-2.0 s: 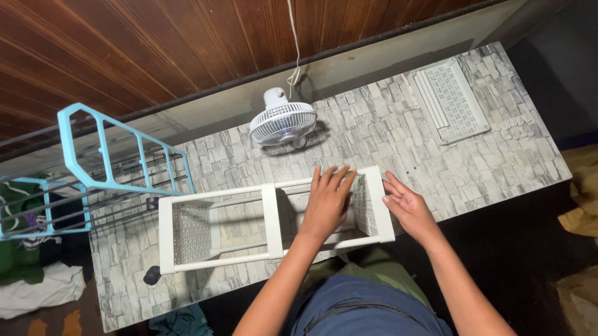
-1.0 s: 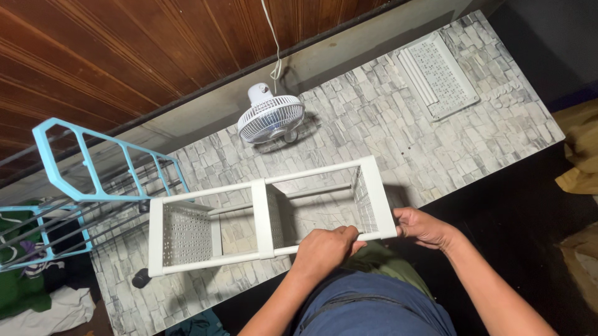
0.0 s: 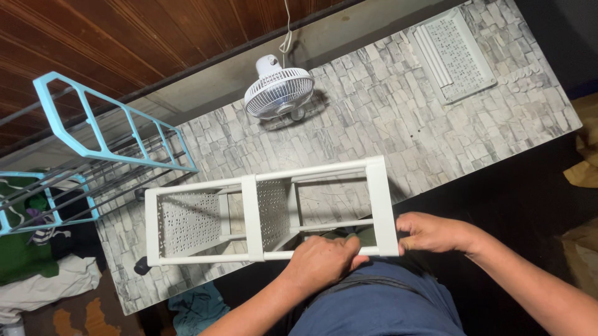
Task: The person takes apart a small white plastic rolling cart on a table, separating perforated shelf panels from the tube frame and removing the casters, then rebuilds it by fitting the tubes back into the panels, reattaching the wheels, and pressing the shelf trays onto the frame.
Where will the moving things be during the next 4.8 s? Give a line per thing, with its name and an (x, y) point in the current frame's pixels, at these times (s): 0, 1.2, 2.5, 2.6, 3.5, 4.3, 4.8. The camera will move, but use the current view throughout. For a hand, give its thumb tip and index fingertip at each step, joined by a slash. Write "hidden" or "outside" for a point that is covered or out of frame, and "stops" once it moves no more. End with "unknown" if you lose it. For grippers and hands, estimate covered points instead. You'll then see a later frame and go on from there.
white plastic cart frame with shelves: (263, 217) (318, 177) (310, 136) (312, 135) (315, 144) stops
left hand: (367, 261)/(345, 253) (277, 229)/(277, 228) (230, 204)/(241, 184) (240, 209)/(216, 193) (421, 159)/(440, 131) (400, 158)/(433, 137) (404, 162)/(425, 149)
right hand: (395, 255)/(391, 252) (477, 208)/(499, 191) (415, 155)/(446, 117) (414, 155)/(442, 117) (390, 152)/(377, 147) (389, 151)/(370, 145) (411, 134)/(371, 132)

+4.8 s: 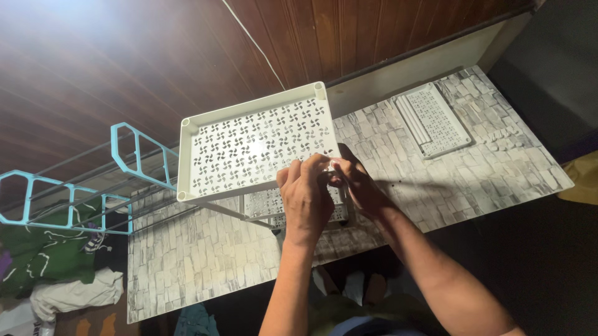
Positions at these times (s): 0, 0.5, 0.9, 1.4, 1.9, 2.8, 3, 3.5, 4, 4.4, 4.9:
white plastic cart frame with shelves: (263, 161) (260, 162) (252, 176) (255, 174) (255, 173) (255, 168) (255, 167) (251, 169) stops
left hand: (318, 172)/(322, 158) (320, 177)/(325, 165) (297, 224)/(304, 212) (247, 245)/(268, 220) (275, 230)/(266, 227) (317, 205)/(310, 165) (301, 210)/(312, 167) (299, 204)/(309, 170) (311, 200)/(308, 182) (313, 203)/(314, 192) (315, 212)/(316, 195)
right hand: (335, 158)/(317, 161) (334, 164)/(323, 166) (362, 138)/(348, 120) (337, 169)/(293, 134) (319, 161)/(307, 145) (335, 184)/(326, 183) (334, 181)/(322, 187) (328, 189)/(317, 189) (344, 183)/(315, 162) (321, 180)/(304, 171) (323, 178)/(309, 168)

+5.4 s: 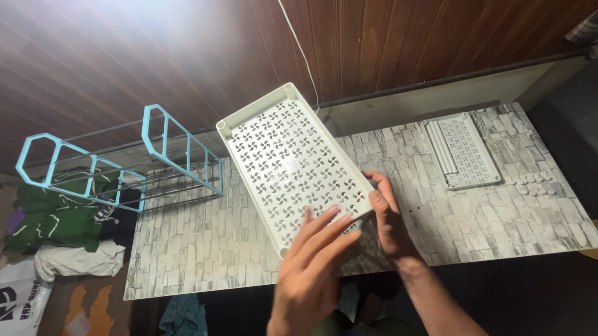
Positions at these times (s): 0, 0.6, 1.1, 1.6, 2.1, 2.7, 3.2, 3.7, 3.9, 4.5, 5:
white plastic cart frame with shelves: (297, 170) (307, 182) (312, 192) (309, 195) (314, 199) (304, 161) (298, 158) (316, 205) (320, 227) (330, 236) (331, 232)
left hand: (334, 253)/(349, 231) (259, 245)/(279, 224) (269, 262)/(290, 245) (260, 265)/(280, 251) (231, 188)/(211, 157) (246, 213)/(245, 204) (259, 217)/(260, 208) (256, 188)/(265, 167) (301, 181)/(314, 162) (348, 180)/(357, 173) (345, 181)/(353, 172)
right hand: (374, 194)/(362, 177) (345, 276)/(355, 288) (323, 278)/(320, 251) (337, 284)/(332, 256) (333, 290)/(330, 272) (415, 187)/(395, 176) (373, 180)/(375, 175) (389, 246)/(374, 246) (400, 254)/(388, 268) (422, 256)/(404, 265) (417, 246)/(395, 258)

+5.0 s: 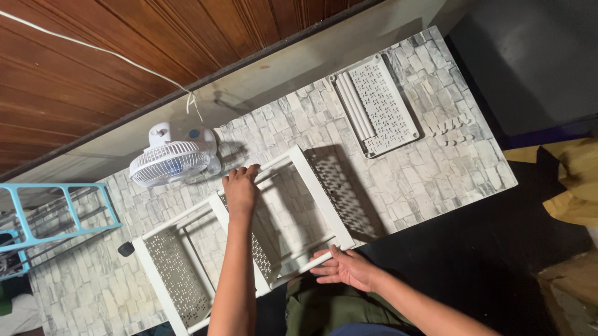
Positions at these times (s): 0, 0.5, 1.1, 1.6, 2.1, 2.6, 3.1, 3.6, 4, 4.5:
white plastic tube: (360, 105) (360, 105) (360, 105) (360, 105) (360, 105) (361, 104) (392, 147) (385, 193) (410, 212) (403, 226)
left hand: (248, 182)/(256, 166) (316, 217)/(318, 195) (354, 236)/(365, 223) (390, 180)/(390, 167) (381, 168)/(375, 152) (373, 153)/(369, 133) (352, 150)/(362, 129) (360, 208)/(357, 192) (346, 252)/(337, 235) (347, 260)/(338, 260)
right hand: (334, 245)/(316, 256) (353, 256)/(349, 258) (407, 235)/(400, 233) (413, 182)/(407, 181) (379, 133)/(379, 128) (370, 138)/(375, 132) (407, 163)/(405, 154) (378, 208)/(372, 194) (385, 230)/(381, 223) (379, 242)/(373, 234)

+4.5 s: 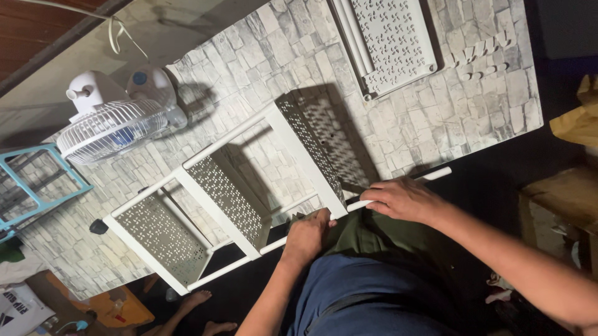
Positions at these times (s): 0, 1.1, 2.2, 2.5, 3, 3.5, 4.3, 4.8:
white plastic cart frame with shelves: (222, 201) (224, 207) (219, 209) (219, 209) (219, 209) (215, 212) (190, 228) (157, 265)
white plastic tube: (399, 189) (392, 192) (392, 192) (392, 192) (392, 192) (392, 192) (393, 211) (367, 198)
white plastic tube: (358, 30) (358, 30) (363, 15) (390, 83) (348, 99) (328, 90) (367, 140) (364, 206)
left hand: (332, 221)/(323, 220) (332, 218)/(319, 210) (361, 66)/(380, 25) (345, 75)/(355, 60) (286, 127)/(282, 93) (260, 132)/(249, 119) (273, 193)/(264, 182) (269, 263)/(252, 256)
right hand: (369, 209)/(363, 199) (354, 190)/(352, 182) (388, 71)/(394, 63) (404, 97)/(409, 81) (330, 115)/(322, 100) (310, 108)/(298, 96) (334, 170)/(314, 155) (327, 241)/(310, 223)

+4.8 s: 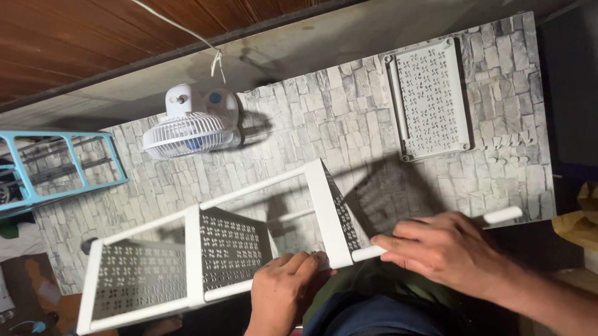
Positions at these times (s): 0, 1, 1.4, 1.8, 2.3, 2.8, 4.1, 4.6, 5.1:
white plastic cart frame with shelves: (217, 252) (205, 234) (201, 235) (204, 238) (211, 236) (188, 237) (222, 221) stops
white plastic tube: (407, 243) (364, 201) (374, 203) (372, 187) (379, 190) (348, 169) (341, 134) stops
white plastic tube: (437, 233) (389, 237) (385, 239) (398, 245) (411, 292) (378, 270) (363, 219) stops
white perforated shelf tray: (428, 98) (428, 98) (428, 98) (428, 98) (428, 98) (428, 98) (428, 98) (435, 83) (428, 141)
left hand: (331, 271)/(319, 260) (316, 258)/(305, 248) (255, 202)/(244, 176) (252, 206)/(258, 193) (256, 279)/(271, 254) (243, 291)/(251, 268) (321, 247)/(323, 224) (389, 180)/(397, 157) (407, 187)/(408, 165)
right hand: (390, 262)/(379, 241) (357, 254)/(350, 236) (323, 215)/(323, 200) (312, 214)/(311, 210) (331, 280)/(328, 271) (310, 285)/(318, 279) (358, 226)/(345, 217) (416, 153)/(411, 139) (427, 201)/(427, 196)

